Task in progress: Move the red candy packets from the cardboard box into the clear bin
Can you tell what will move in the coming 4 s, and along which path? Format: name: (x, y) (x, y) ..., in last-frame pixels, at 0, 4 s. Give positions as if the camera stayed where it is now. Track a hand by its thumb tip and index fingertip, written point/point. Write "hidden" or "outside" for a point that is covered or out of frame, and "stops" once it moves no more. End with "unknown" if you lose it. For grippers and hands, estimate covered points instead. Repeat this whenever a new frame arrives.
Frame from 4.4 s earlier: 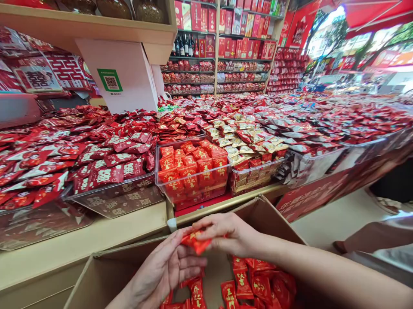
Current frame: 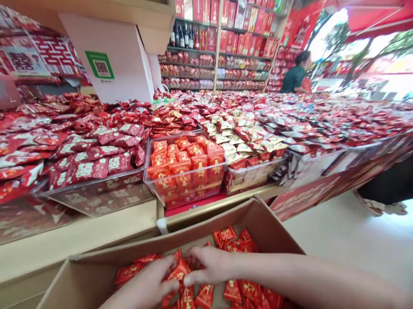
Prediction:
left hand: (181, 281)/(179, 274) (187, 286)/(189, 244)
right hand: (186, 286)/(187, 265) (187, 267)/(190, 258)

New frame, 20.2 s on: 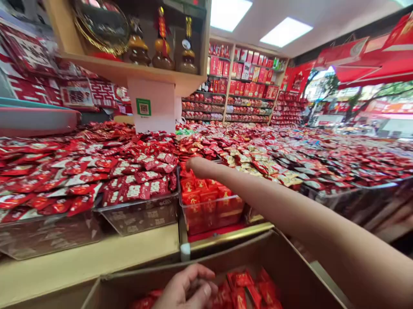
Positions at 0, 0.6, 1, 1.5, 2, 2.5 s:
red candy packet with gold lettering: hidden hidden hidden (264, 287) (231, 281) (224, 270)
left hand: (213, 282)/(213, 279) (226, 304)/(228, 299) (222, 308)/(228, 305) (219, 305)/(222, 291) (224, 281)/(228, 292) (214, 265)/(214, 272)
right hand: (194, 168)/(187, 173) outside outside/(259, 302) (260, 292)/(251, 286) (231, 265)/(233, 266) (231, 256)/(240, 268)

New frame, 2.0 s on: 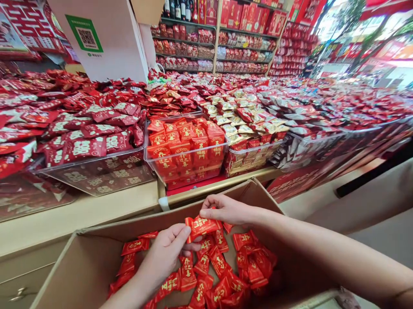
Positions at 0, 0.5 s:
red candy packet with gold lettering: (201, 227) (191, 220)
left hand: (194, 228)/(198, 235) (179, 218)/(181, 223)

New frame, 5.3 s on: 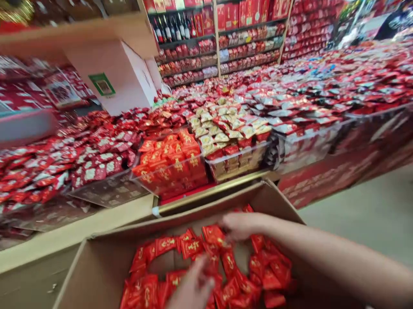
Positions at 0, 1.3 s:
red candy packet with gold lettering: (214, 236) (152, 219)
right hand: (226, 253)/(225, 245) (186, 220)/(193, 227)

